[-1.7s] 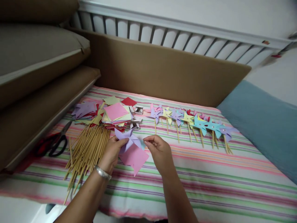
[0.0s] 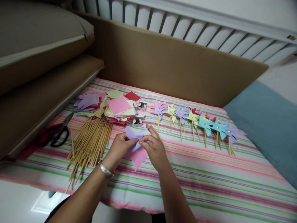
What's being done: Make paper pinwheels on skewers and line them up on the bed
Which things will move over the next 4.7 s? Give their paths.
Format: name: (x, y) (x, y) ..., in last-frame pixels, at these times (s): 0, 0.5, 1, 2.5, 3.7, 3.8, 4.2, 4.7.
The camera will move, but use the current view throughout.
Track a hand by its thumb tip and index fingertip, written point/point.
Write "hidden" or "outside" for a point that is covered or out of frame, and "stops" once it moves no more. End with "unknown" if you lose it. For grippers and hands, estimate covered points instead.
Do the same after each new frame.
purple paper pinwheel: (137, 139) (136, 140) (137, 142) (138, 141) (74, 114) (74, 114) (104, 124) (138, 141)
wooden skewer: hidden hidden hidden hidden hidden hidden (127, 141) (142, 132)
left hand: (140, 139)/(140, 135) (140, 140)/(140, 136) (141, 140)/(140, 136) (142, 141)/(141, 137) (75, 114)/(72, 112) (76, 115)/(74, 115) (104, 125)/(105, 119) (140, 140)/(139, 139)

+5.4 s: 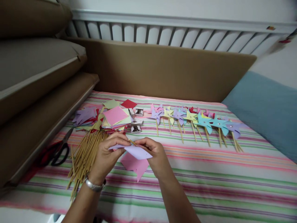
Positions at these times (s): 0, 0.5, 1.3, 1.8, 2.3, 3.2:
purple paper pinwheel: (132, 150) (132, 150) (132, 147) (131, 147) (129, 145) (121, 133)
left hand: (129, 147)/(131, 145) (129, 147)/(130, 146) (128, 145)/(127, 145) (127, 145)/(125, 145) (126, 142)/(123, 143) (107, 131)/(106, 126)
right hand: (136, 144)/(134, 144) (134, 147)/(133, 144) (136, 146)/(132, 145) (135, 147)/(132, 147) (135, 147)/(132, 144) (135, 150)/(136, 151)

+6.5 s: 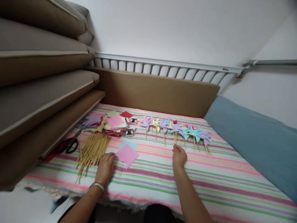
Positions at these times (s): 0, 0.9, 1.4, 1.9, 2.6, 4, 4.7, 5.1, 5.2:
pink paper square with slits: (127, 155) (129, 153) (128, 139) (127, 139) (131, 139) (131, 140) (130, 140) (133, 131) (128, 136)
left hand: (112, 160)/(117, 156) (121, 140)/(122, 138) (123, 137)/(123, 135) (125, 140)/(124, 140) (129, 143)/(127, 143) (127, 141)/(125, 145) (125, 140)/(125, 143) (122, 136)/(125, 138) (120, 134)/(127, 136)
right hand: (172, 144)/(170, 143) (135, 152)/(136, 151) (135, 139)/(136, 141) (132, 139)/(133, 141) (134, 137)/(134, 136) (130, 139)/(131, 138) (132, 139)/(132, 138) (136, 137)/(135, 135) (133, 139)/(130, 137)

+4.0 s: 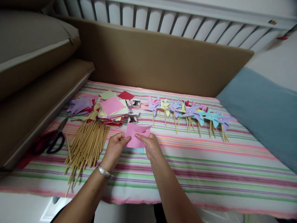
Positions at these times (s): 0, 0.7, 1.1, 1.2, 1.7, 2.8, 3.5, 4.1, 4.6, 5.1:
pink paper square with slits: (137, 135) (136, 135) (140, 123) (133, 131) (128, 137) (130, 142) (119, 133) (121, 133) (121, 132) (117, 131)
left hand: (132, 136)/(128, 141) (129, 135)/(128, 138) (124, 130)/(129, 131) (121, 128)/(131, 130) (124, 132)/(126, 131) (124, 132)/(126, 134) (119, 130)/(118, 126) (123, 131)/(121, 127) (122, 131)/(121, 127) (119, 129)/(117, 127)
right hand: (136, 134)/(136, 130) (139, 133)/(137, 131) (144, 130)/(143, 127) (140, 134)/(136, 132) (136, 137)/(133, 135) (139, 139)/(136, 130) (130, 140)/(123, 137) (126, 139)/(125, 141) (128, 139)/(128, 140) (125, 142)/(122, 142)

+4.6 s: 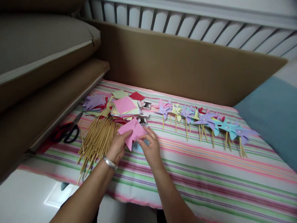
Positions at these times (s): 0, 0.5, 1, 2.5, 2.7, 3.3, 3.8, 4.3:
left hand: (135, 130)/(132, 127) (131, 128)/(129, 126) (131, 129)/(129, 127) (127, 126)/(130, 125) (135, 130)/(132, 127) (135, 135)/(133, 134) (137, 136)/(135, 136) (137, 137)/(135, 139)
right hand: (138, 139)/(138, 140) (136, 142)/(133, 141) (137, 141)/(132, 138) (141, 140)/(136, 138) (139, 141)/(134, 139) (134, 142)/(133, 142) (137, 139)/(137, 142) (138, 139)/(139, 142)

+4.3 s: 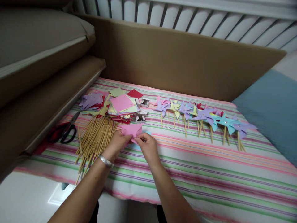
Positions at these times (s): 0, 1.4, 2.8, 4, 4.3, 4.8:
pink paper square with slits: (132, 131) (140, 148) (140, 136) (133, 129) stops
left hand: (135, 135)/(133, 137) (137, 147)/(139, 146) (141, 137)/(136, 140) (133, 134)/(130, 136) (135, 134)/(131, 137) (137, 134)/(131, 137)
right hand: (136, 137)/(137, 140) (143, 145)/(139, 132) (141, 137)/(143, 128) (136, 137)/(137, 139) stops

